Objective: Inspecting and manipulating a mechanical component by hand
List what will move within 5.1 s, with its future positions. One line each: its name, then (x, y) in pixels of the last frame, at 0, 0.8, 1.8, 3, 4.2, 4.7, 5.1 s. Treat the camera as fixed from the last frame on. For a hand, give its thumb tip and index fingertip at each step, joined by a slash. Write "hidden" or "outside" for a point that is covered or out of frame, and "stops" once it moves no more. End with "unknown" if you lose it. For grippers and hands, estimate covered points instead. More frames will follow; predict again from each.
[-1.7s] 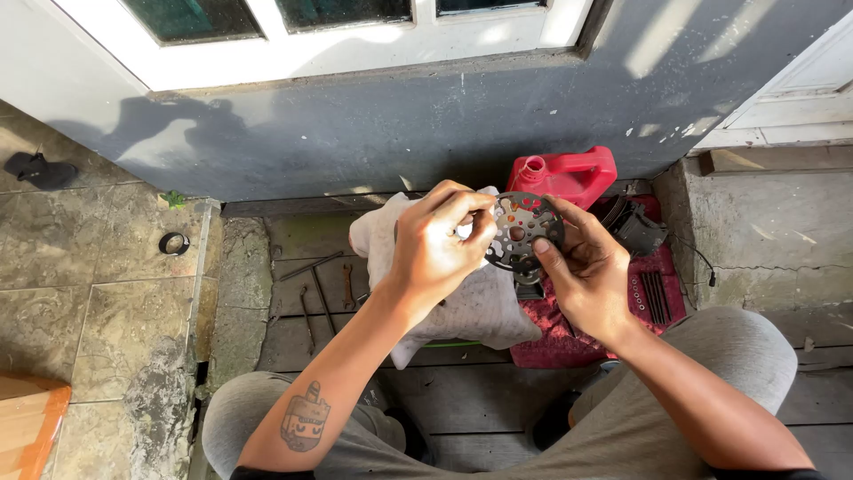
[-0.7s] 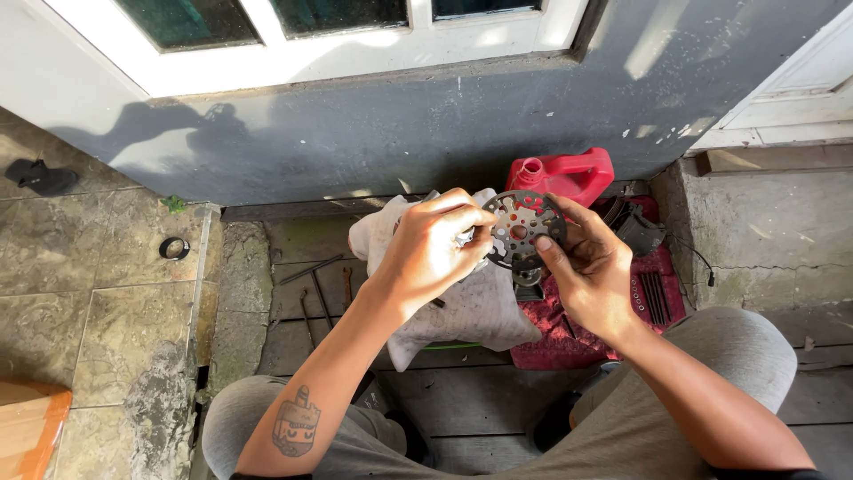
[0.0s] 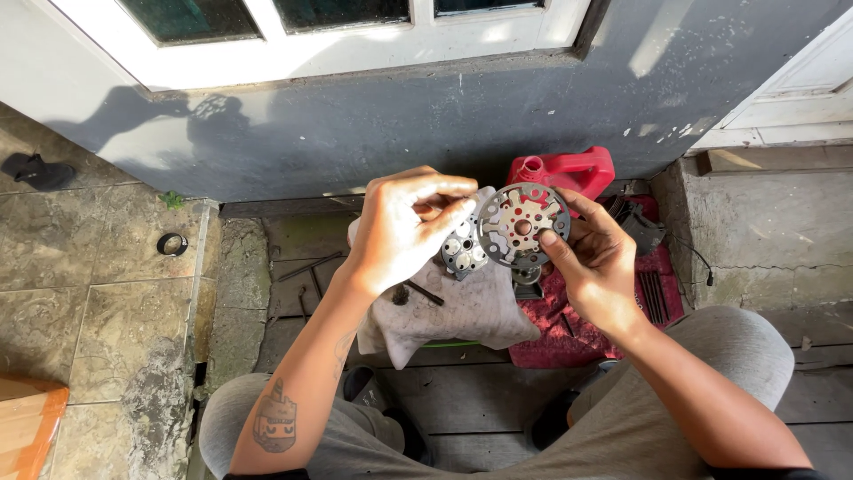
round perforated metal plate: (524, 227) (524, 230) (521, 232) (516, 238) (513, 246) (517, 232) (515, 236)
left hand: (462, 201)/(473, 193) (487, 217)/(481, 219) (482, 211)/(484, 213) (478, 202)/(474, 198) (478, 218)/(473, 213) (480, 208)/(474, 206) (480, 207)/(473, 205)
right hand: (539, 234)/(552, 186) (542, 239)/(555, 189) (541, 243)/(553, 195) (533, 244)/(540, 199) (509, 257)/(512, 249) (524, 240)/(520, 223) (521, 247)/(519, 227)

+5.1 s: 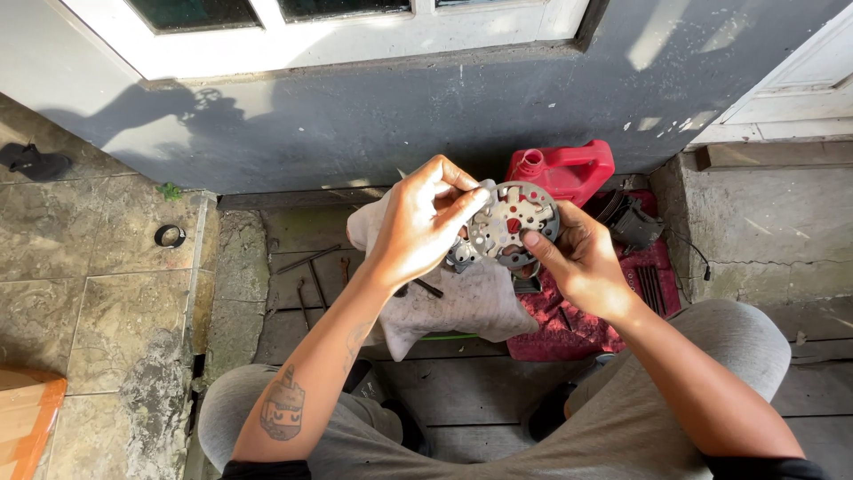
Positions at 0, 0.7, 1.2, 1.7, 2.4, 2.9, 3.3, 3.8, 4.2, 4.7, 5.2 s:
round perforated metal plate: (514, 224) (516, 227) (515, 226) (521, 217) (514, 222) (515, 226) (516, 224) (531, 211) stops
left hand: (480, 195)/(473, 192) (481, 207)/(489, 192) (483, 193)/(484, 190) (467, 177)/(467, 170) (488, 205)/(490, 185) (493, 209)/(493, 191) (491, 205)/(496, 190) (470, 191)/(472, 176) (501, 212)/(491, 191) (510, 217)/(496, 195) (469, 184)/(471, 172)
right hand: (521, 235)/(519, 215) (526, 234)/(523, 204) (526, 234)/(523, 202) (533, 225)/(532, 195) (522, 230)/(523, 204) (524, 236)/(524, 207) (525, 229)/(526, 202) (540, 218)/(542, 191) (536, 227)/(540, 197) (531, 228)/(532, 204) (534, 220)/(533, 199)

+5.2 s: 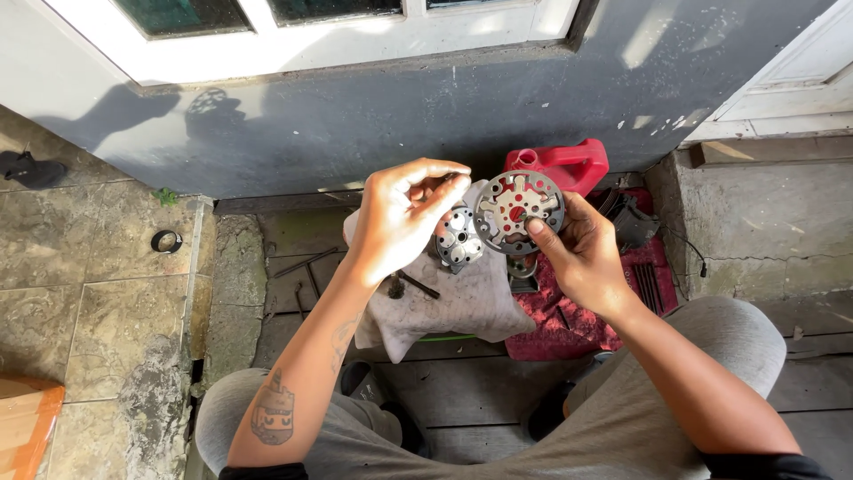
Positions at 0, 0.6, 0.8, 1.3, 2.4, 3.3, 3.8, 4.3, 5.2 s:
left hand: (463, 184)/(465, 171) (470, 196)/(478, 187) (467, 192)/(482, 192) (474, 211)/(488, 213) (484, 214)/(498, 217) (474, 215)/(485, 216) (463, 191)/(468, 179) (456, 190)/(456, 173) (465, 203)/(471, 189)

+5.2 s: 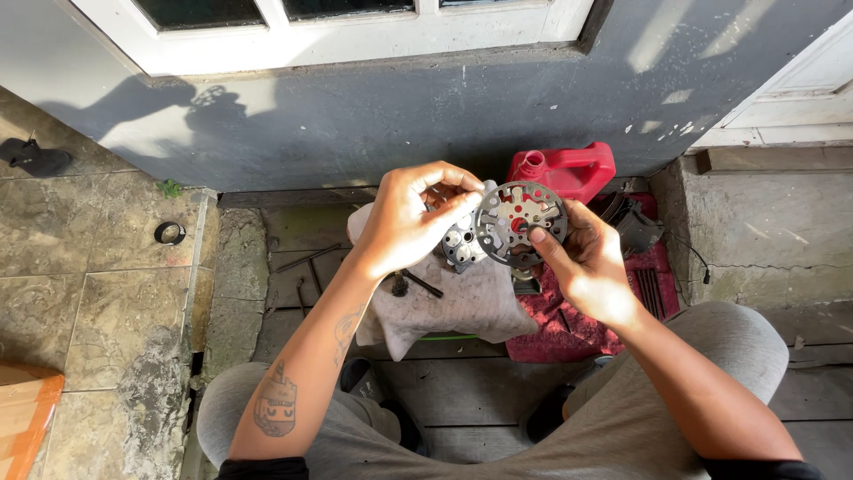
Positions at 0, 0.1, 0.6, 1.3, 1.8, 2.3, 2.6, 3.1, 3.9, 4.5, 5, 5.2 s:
left hand: (473, 202)/(480, 189) (481, 203)/(485, 191) (484, 211)/(491, 198) (484, 206)/(493, 200) (454, 171)/(461, 170) (461, 181)/(467, 170) (469, 202)/(476, 183) (482, 209)/(486, 179) (483, 215)/(486, 206) (477, 217)/(482, 210) (487, 213)/(490, 204) (486, 197)/(486, 191)
right hand: (532, 228)/(529, 213) (530, 227)/(527, 212) (528, 236)/(525, 215) (520, 236)/(516, 222) (533, 228)/(531, 218) (523, 227)/(522, 219) (523, 227)/(523, 220) (518, 232)/(519, 223) (516, 245)/(514, 235) (518, 243)/(515, 227) (518, 243)/(513, 220) (518, 238)/(520, 212)

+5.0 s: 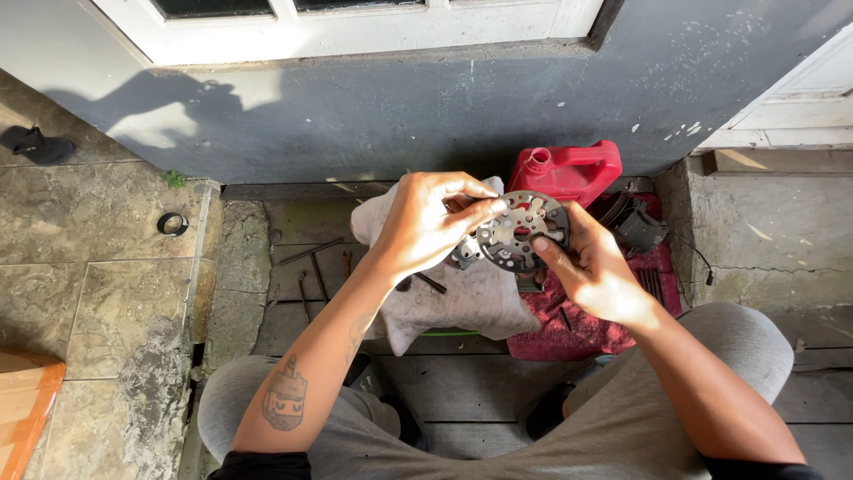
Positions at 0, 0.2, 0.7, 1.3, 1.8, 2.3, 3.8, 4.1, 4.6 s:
round perforated metal plate: (522, 232) (528, 213) (538, 205) (528, 217) (528, 218) (528, 217) (533, 213) (528, 220) (527, 224)
left hand: (495, 207)/(497, 198) (494, 191)/(493, 185) (489, 196)/(493, 182) (489, 206)/(497, 183) (494, 204)/(500, 178) (466, 167)/(473, 157) (485, 204)/(489, 197) (488, 201)/(489, 195) (482, 208)/(486, 201)
right hand: (525, 238)/(520, 215) (525, 233)/(527, 207) (539, 218)/(546, 191) (532, 228)/(541, 184) (532, 230)/(542, 185) (530, 229)/(540, 183) (538, 223)/(552, 180) (530, 229)/(543, 188) (532, 232)/(540, 191)

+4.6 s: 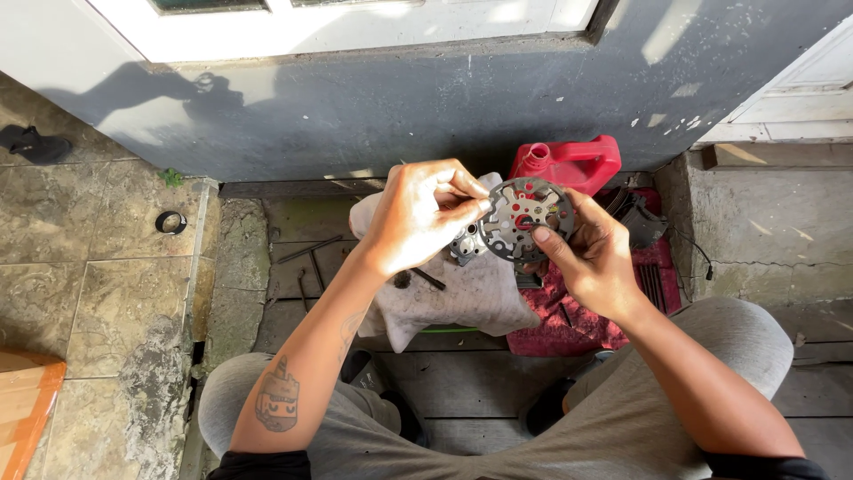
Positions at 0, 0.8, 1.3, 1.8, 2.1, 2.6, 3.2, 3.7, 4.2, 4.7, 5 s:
round perforated metal plate: (526, 220) (519, 228) (528, 217) (529, 215) (532, 213) (536, 207) (543, 203) (538, 207) (540, 207) (530, 216) (528, 218)
left hand: (480, 204)/(485, 196) (483, 194)/(484, 168) (478, 208)/(483, 169) (493, 197)/(498, 182) (499, 186)/(500, 180) (495, 184)/(506, 172) (485, 180)/(485, 161) (493, 193)/(494, 167) (486, 193)/(494, 179) (477, 201)/(476, 159) (478, 205)/(477, 167)
right hand: (532, 228)/(539, 186) (521, 236)/(525, 192) (531, 226)/(540, 181) (538, 224)/(547, 180) (539, 224)/(550, 178) (546, 217)/(558, 173) (550, 213)/(564, 167) (551, 217)/(562, 176) (549, 218)/(561, 174) (534, 225)/(547, 181) (536, 226)/(545, 182)

